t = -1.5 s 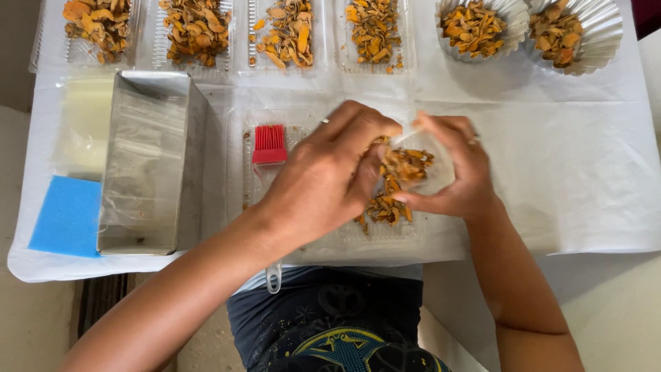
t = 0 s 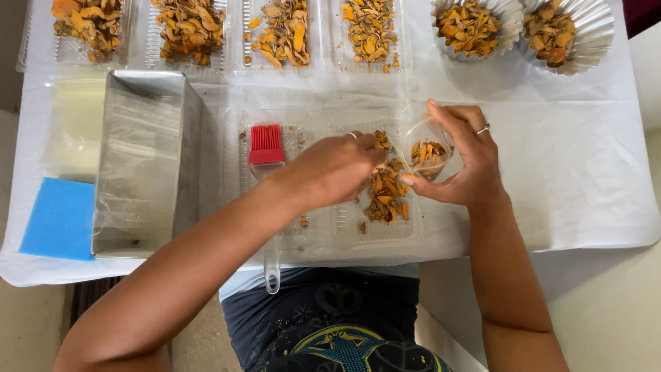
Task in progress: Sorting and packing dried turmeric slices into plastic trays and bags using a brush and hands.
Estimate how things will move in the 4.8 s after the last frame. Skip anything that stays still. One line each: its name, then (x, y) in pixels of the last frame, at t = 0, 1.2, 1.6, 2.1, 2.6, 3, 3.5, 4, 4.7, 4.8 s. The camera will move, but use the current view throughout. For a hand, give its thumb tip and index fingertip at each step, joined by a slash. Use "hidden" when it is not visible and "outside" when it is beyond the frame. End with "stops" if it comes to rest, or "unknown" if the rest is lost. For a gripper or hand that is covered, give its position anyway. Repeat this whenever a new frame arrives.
clear plastic zip bag: (427, 152) (398, 156) (412, 148) (411, 149) (406, 155) (420, 135) (442, 126) (430, 131) (429, 149) (424, 141)
left hand: (360, 169)/(381, 163) (372, 133)/(392, 109) (409, 174)/(396, 130) (413, 199)/(403, 149) (406, 186)/(409, 185) (381, 167)/(395, 145) (381, 172)/(397, 148) (377, 176)/(396, 152) (387, 179)/(404, 148) (391, 179)/(411, 151)
right hand: (400, 173)/(433, 104) (374, 184)/(409, 105) (386, 183)/(443, 104) (379, 171)/(446, 110) (389, 169)/(420, 122) (497, 157)/(568, 99) (483, 143)/(487, 125) (470, 143)/(480, 148) (473, 157)/(476, 162) (463, 164)/(508, 125)

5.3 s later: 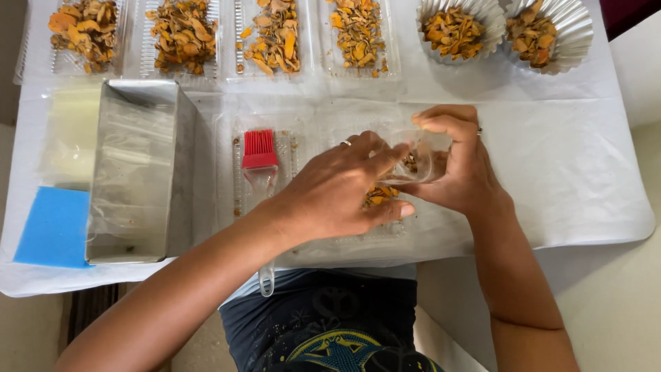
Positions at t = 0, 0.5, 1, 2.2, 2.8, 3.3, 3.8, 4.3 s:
clear plastic zip bag: (411, 157) (427, 142) (428, 151) (410, 150) (416, 148) (473, 141) (456, 136) (452, 137)
handful of dried turmeric slices: (381, 194) (384, 186) (380, 183) (372, 133) (406, 149) hidden hidden hidden
left hand: (409, 210)/(410, 147) (396, 227)/(384, 151) (370, 193)/(379, 176) (390, 125)/(388, 109) (376, 138)/(391, 108) (377, 158)/(377, 141) (327, 202)/(356, 180) (374, 234)/(389, 163)
right hand: (385, 183)/(430, 122) (412, 173)/(430, 108) (411, 181)/(426, 119) (387, 181)/(415, 105) (405, 192)/(431, 106) (441, 183)/(492, 105) (434, 178)/(472, 102) (417, 183)/(467, 100)

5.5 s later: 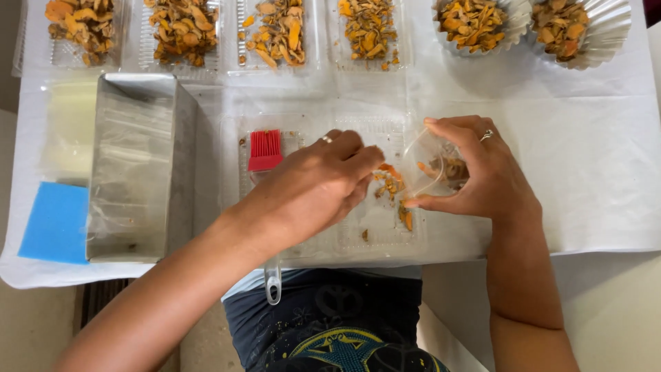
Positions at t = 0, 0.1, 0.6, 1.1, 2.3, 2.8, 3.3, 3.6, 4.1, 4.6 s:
clear plastic zip bag: (436, 165) (429, 170) (426, 165) (488, 139) (471, 142) (474, 143) (471, 142) (466, 147) (473, 149) (437, 159)
left hand: (358, 174)/(369, 170) (352, 174)/(373, 175) (403, 168)/(414, 140) (391, 165)/(407, 139) (382, 193)/(397, 186) (365, 197)/(379, 197) (338, 189)/(366, 185) (388, 213)/(385, 163) (367, 194)/(379, 198) (379, 182)/(387, 178)
right hand: (409, 207)/(433, 123) (405, 211)/(427, 128) (403, 205)/(424, 122) (451, 193)/(517, 108) (444, 195)/(490, 100) (446, 194)/(491, 100) (444, 195)/(488, 100) (441, 200)/(484, 102) (437, 198)/(491, 105) (410, 201)/(444, 121)

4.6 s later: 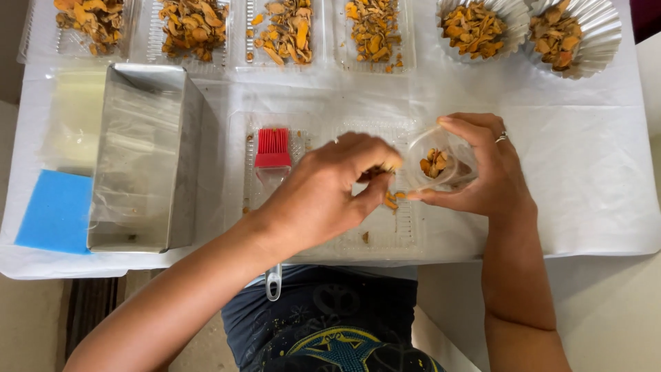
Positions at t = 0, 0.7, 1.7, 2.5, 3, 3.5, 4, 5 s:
clear plastic zip bag: (439, 160) (440, 163) (479, 151) (468, 149) (446, 163) (432, 170) (442, 169) (437, 163)
left hand: (385, 179)/(393, 175) (393, 159)/(423, 147) (379, 172)/(392, 166) (363, 210)/(371, 179) (373, 196)/(381, 203) (395, 165)/(401, 170) (416, 164)/(427, 142) (357, 183)/(381, 170)
right hand: (411, 200)/(447, 123) (413, 207)/(449, 121) (450, 194)/(495, 117) (442, 193)/(482, 116) (424, 205)/(457, 125) (406, 206)/(433, 132) (415, 207)/(443, 130) (412, 197)/(443, 125)

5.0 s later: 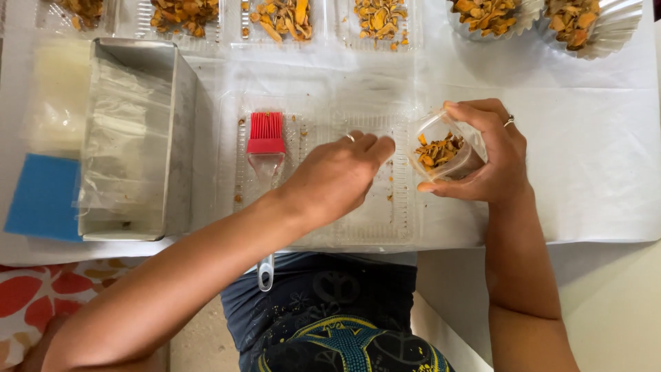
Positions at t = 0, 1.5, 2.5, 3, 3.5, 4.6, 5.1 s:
clear plastic zip bag: (445, 148) (453, 146) (454, 145) (454, 145) (457, 145) (463, 141) (462, 142)
left hand: (360, 168)/(386, 155) (412, 120)/(408, 122) (391, 203)/(382, 170) (377, 164)/(381, 179) (389, 155)/(388, 150) (384, 165)/(383, 178) (385, 160)/(388, 173)
right hand: (417, 183)/(452, 108) (425, 188)/(464, 105) (425, 190)/(465, 106) (425, 190)/(465, 105) (428, 191)/(470, 106) (433, 185)/(481, 100) (433, 188)/(478, 101)

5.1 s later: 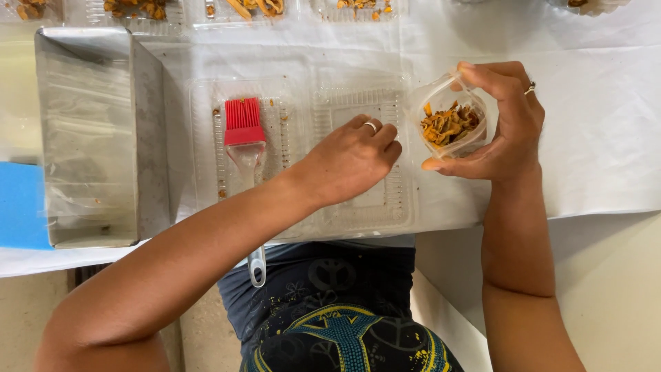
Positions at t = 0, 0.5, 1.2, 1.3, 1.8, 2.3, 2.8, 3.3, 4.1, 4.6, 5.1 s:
clear plastic zip bag: (451, 119) (449, 119) (449, 118) (450, 120) (446, 135) (360, 136) (388, 148) (351, 172) (382, 221) (356, 186) (658, 89)
left hand: (373, 142)/(376, 156) (354, 152)/(366, 159) (377, 135)/(375, 148) (360, 137)/(370, 138) (410, 120)/(405, 105) (338, 190)/(341, 96) (385, 200)/(358, 116) (335, 159)/(335, 151) (312, 216)/(303, 230) (276, 185)/(272, 167) (227, 217)/(229, 174)
right hand: (422, 170)/(468, 71) (422, 169)/(467, 71) (422, 170)/(465, 72) (423, 170)/(466, 73) (401, 167)/(455, 80) (349, 154)/(407, 71) (371, 169)/(438, 98) (369, 153)/(362, 131) (449, 203)/(446, 163) (388, 201)/(400, 154) outside

